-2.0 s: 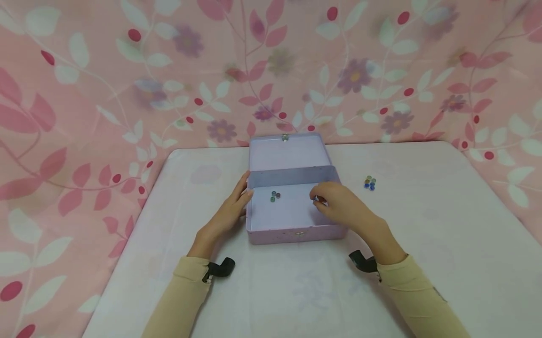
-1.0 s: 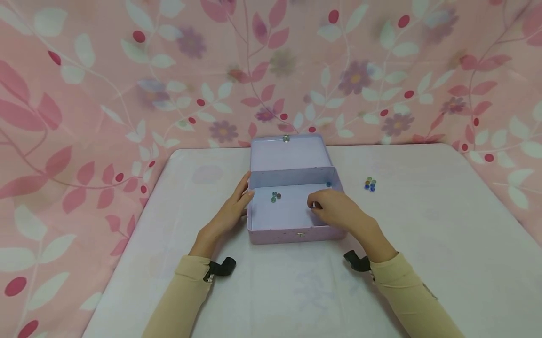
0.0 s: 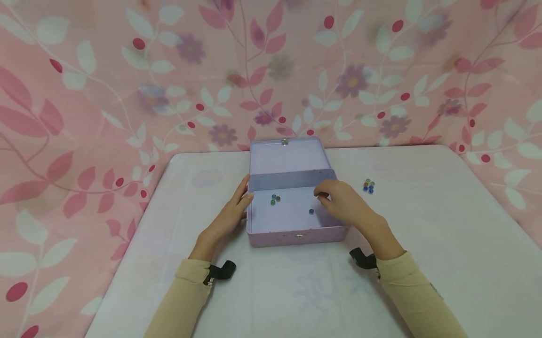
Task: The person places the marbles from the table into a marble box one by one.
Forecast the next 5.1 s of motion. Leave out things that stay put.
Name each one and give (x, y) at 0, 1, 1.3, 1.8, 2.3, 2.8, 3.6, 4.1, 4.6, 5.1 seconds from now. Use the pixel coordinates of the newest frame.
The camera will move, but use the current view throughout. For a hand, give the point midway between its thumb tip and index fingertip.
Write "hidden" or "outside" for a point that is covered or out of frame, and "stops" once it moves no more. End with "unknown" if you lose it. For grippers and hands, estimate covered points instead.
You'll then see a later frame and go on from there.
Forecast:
bright blue glass marble: (371, 191) hidden hidden hidden (379, 187) (387, 188) (387, 190) (378, 185) (364, 181) (349, 183)
right hand: (316, 198) (355, 183) (359, 189) (363, 191) (379, 188) (387, 189) (384, 194) (375, 188) (362, 183) (348, 184)

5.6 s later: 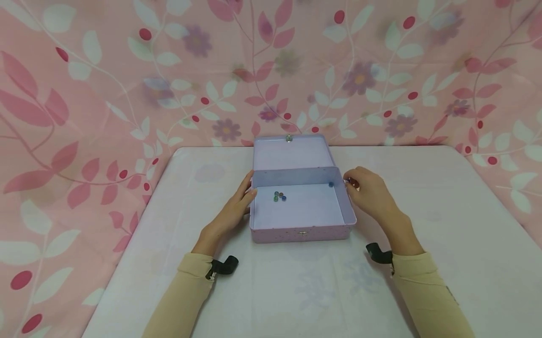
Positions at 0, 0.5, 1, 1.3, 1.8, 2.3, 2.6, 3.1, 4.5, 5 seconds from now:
bright blue glass marble: (348, 181) (335, 186) (324, 197) (323, 200) (322, 201) (288, 201) stops
right hand: (345, 183) (331, 188) (319, 200) (319, 204) (319, 205) (319, 202) (319, 199) (335, 182) (385, 183) (381, 185)

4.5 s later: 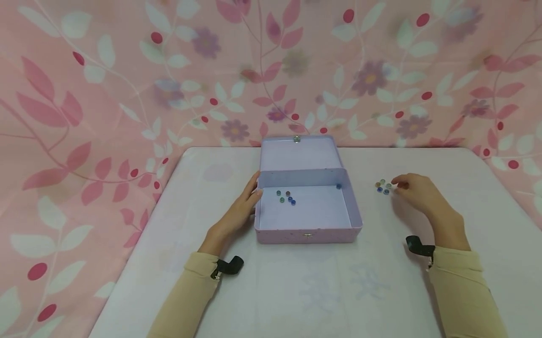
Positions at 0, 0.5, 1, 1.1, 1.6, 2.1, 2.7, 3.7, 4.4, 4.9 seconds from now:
green glass marble: (389, 186) (389, 186) (389, 186) (389, 186) (392, 189) (395, 191) (394, 190) (357, 183) (329, 200) (326, 208)
right hand: (394, 186) (391, 188) (391, 186) (390, 188) (391, 193) (392, 194) (391, 193) (355, 184) (326, 205) (322, 211)

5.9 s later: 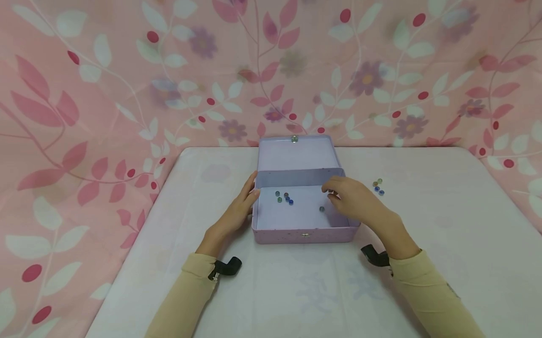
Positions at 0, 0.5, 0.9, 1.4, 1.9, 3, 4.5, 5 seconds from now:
blue glass marble: (381, 192) (381, 192) (381, 192) (381, 192) (382, 190) (379, 185) (342, 190) (324, 203)
right hand: (326, 196) (348, 180) (369, 180) (382, 185) (382, 192) (376, 187) (339, 193) (323, 207)

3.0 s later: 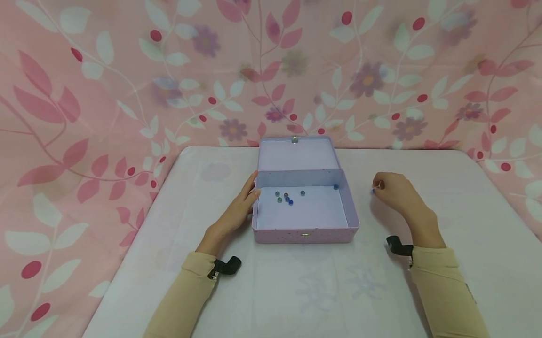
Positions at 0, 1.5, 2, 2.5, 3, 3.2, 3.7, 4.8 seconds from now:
blue glass marble: (379, 186) (342, 190) (323, 204) (324, 208) (291, 197) stops
right hand: (376, 188) (339, 193) (323, 208) (323, 210) (322, 208) (322, 205) (328, 195) (344, 183)

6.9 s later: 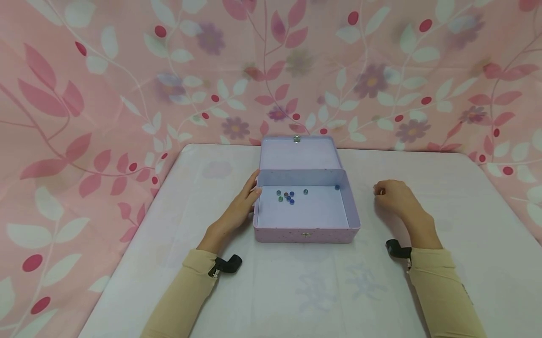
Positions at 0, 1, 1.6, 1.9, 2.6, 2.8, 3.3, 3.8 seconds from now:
blue glass marble: (379, 192) (374, 180) (359, 182) (350, 186) (333, 197) (329, 203) (322, 219) (322, 219)
right hand: (377, 195) (370, 182) (356, 184) (346, 189) (330, 202) (326, 207) stops

